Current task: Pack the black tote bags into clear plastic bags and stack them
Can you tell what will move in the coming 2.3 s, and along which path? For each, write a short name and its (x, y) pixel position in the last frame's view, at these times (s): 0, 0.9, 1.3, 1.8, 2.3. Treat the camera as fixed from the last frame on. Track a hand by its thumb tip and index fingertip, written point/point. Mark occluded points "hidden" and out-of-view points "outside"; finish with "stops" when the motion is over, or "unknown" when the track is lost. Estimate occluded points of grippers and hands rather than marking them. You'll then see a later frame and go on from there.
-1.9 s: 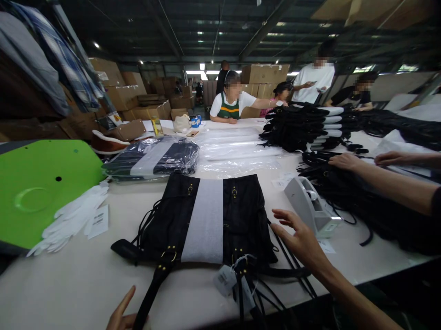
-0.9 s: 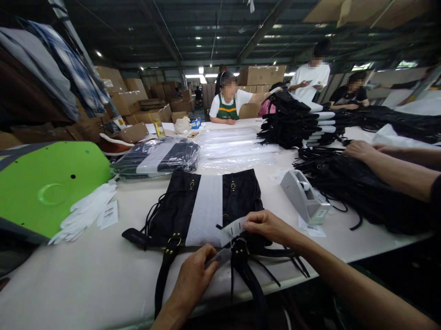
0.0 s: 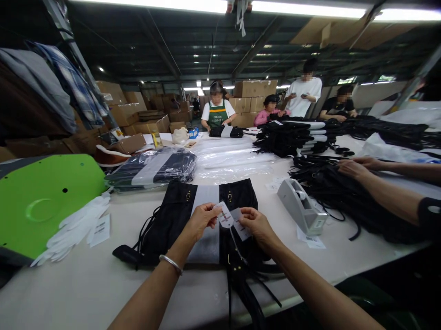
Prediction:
left hand: (224, 208)/(220, 213) (227, 246)/(231, 249) (218, 198)/(217, 201) (199, 202)/(191, 197) (197, 201)/(201, 205)
right hand: (238, 220)/(240, 212) (235, 221)/(231, 216) (227, 217)/(226, 214) (224, 207)/(223, 207) (210, 208)/(207, 211)

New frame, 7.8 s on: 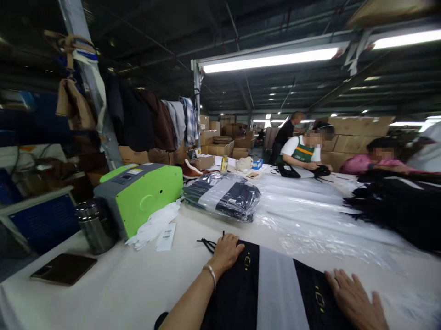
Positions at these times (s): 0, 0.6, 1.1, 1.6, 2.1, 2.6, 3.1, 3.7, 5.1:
black tote bag with white band: (278, 298) (266, 275) stops
clear plastic bag: hidden (322, 224) (322, 224) (325, 223) (317, 226) (335, 233) (335, 234) (333, 233) (333, 225)
left hand: (244, 244)/(241, 239) (248, 241)/(245, 231) (281, 210)/(281, 205) (276, 209)/(275, 212) (298, 252)/(299, 255) (291, 241)/(287, 245) (290, 230)/(288, 235) (301, 231)/(298, 238) (311, 224)/(301, 224)
right hand: (333, 286)/(321, 270) (316, 255)/(318, 246) (317, 252)/(319, 246) (317, 253)/(319, 249) (332, 246)/(328, 242) (324, 257)/(318, 241) (316, 253)/(317, 243) (322, 249)/(325, 261) (333, 249)/(328, 249)

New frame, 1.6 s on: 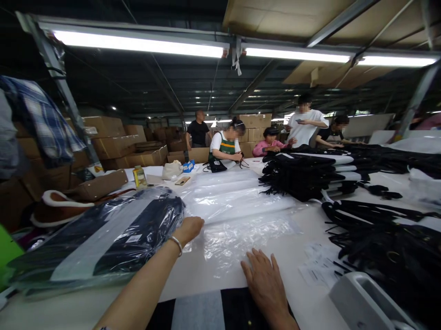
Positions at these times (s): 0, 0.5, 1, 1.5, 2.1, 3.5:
clear plastic bag: (245, 222) (236, 235) (248, 247) (249, 248) (249, 241) (246, 233)
left hand: (200, 223)/(199, 228) (223, 285)/(225, 288) (207, 282)/(206, 289) (207, 261)/(206, 270) (220, 253)/(219, 264) (224, 244)/(216, 247)
right hand: (245, 264)/(247, 254) (254, 252)/(251, 244) (250, 270)/(243, 249) (240, 274)/(240, 257) (244, 266)/(251, 277) (253, 260)/(251, 257)

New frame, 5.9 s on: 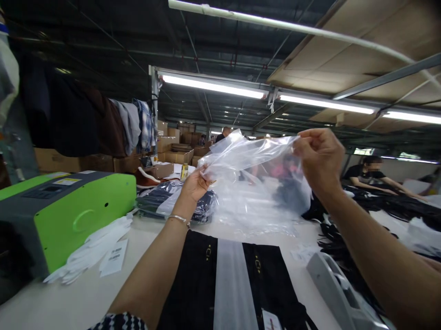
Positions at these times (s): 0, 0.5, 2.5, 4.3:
clear plastic bag: (255, 183) (254, 280) (255, 262) (238, 203)
left hand: (204, 170)/(203, 166) (189, 222)/(185, 222) (232, 271)/(241, 252) (195, 231)/(195, 232)
right hand: (293, 145)/(295, 143) (244, 283)/(241, 292) (245, 271)/(243, 267) (272, 240)/(273, 243)

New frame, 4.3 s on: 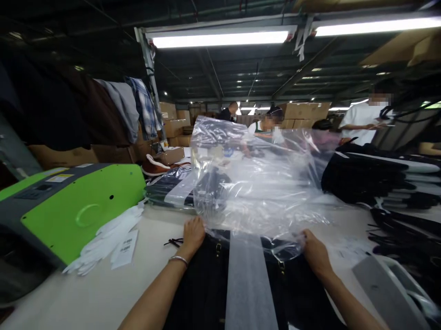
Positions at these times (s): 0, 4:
black tote bag with white band: (248, 286) (273, 292)
clear plastic bag: (255, 188) (286, 294)
left hand: (204, 221)/(205, 222) (169, 284)/(175, 290)
right hand: (301, 233)/(303, 236) outside

